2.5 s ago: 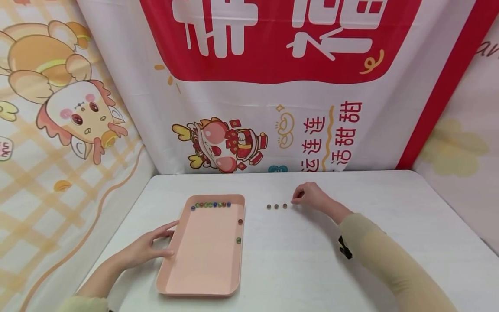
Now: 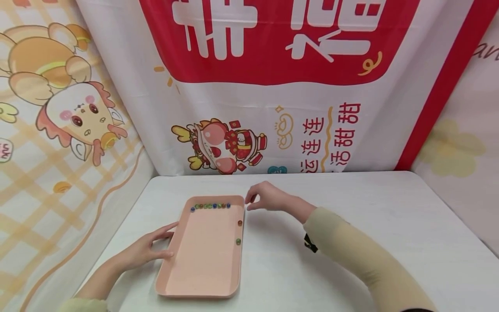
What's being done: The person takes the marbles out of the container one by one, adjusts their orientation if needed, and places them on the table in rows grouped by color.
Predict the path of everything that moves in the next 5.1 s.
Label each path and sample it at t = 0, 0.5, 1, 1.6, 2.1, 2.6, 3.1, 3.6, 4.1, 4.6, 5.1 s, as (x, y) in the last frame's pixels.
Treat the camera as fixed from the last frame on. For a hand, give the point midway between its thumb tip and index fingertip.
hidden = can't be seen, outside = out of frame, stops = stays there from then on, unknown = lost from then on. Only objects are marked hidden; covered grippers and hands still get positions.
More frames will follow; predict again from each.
reddish-brown glass marble: (239, 223) hidden hidden hidden (236, 222) (238, 210) (254, 203) (279, 199) (294, 201) (296, 201) (300, 206)
right hand: (242, 207) (226, 222) (229, 223) (230, 225) (228, 222) (233, 211) (249, 204) (273, 200) (289, 202) (292, 202) (295, 206)

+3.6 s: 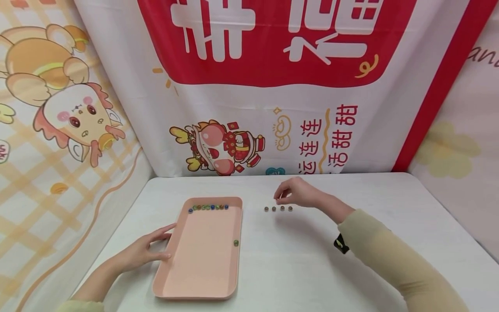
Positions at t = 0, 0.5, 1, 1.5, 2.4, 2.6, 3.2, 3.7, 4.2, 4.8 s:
reddish-brown glass marble: (277, 200) (292, 202) (294, 202) (298, 208) stops
right hand: (271, 202) (287, 203) (290, 203) (293, 208) (294, 209) (293, 209) (290, 199) (263, 202) (233, 221) (219, 245)

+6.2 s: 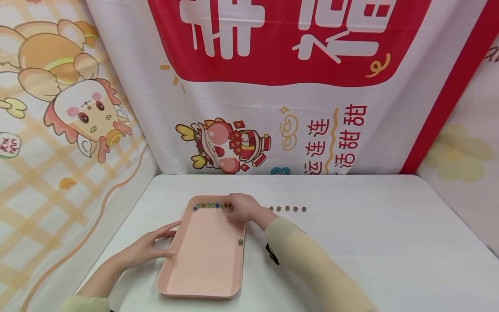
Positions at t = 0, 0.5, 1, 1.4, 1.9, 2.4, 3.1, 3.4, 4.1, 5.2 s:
reddish-brown glass marble: (226, 205) (225, 206) (226, 209) (236, 203) (258, 206) (282, 207) (317, 201) (322, 199) (314, 204) (313, 208)
right hand: (220, 210) (222, 213) (223, 213) (231, 205) (253, 208) (278, 209) (311, 202) (317, 200) (310, 205) (308, 210)

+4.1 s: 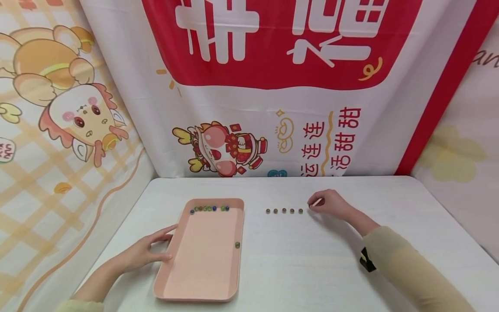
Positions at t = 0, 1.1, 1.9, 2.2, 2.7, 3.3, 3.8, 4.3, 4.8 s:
right hand: (306, 207) (304, 211) (298, 189) (281, 185) (254, 188) (227, 200) (213, 210) (200, 214) (193, 214)

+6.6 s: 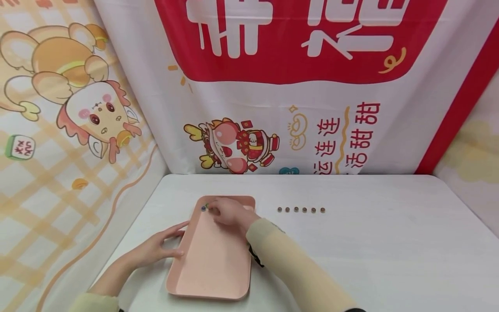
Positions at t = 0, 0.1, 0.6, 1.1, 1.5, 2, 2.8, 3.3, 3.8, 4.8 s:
amber glass marble: (211, 207) (210, 207) (213, 211) (219, 207) (231, 199) (249, 200) (293, 197) (320, 202) (332, 205) (331, 210)
right hand: (207, 211) (207, 211) (211, 217) (217, 212) (227, 201) (245, 201) (287, 199) (315, 203) (327, 206) (326, 210)

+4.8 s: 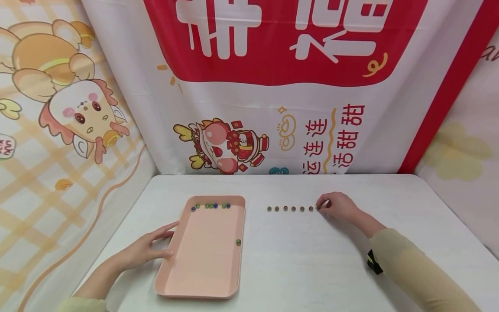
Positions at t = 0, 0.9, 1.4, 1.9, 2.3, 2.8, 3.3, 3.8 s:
right hand: (314, 209) (304, 202) (264, 205) (232, 223) (222, 239) (227, 244) stops

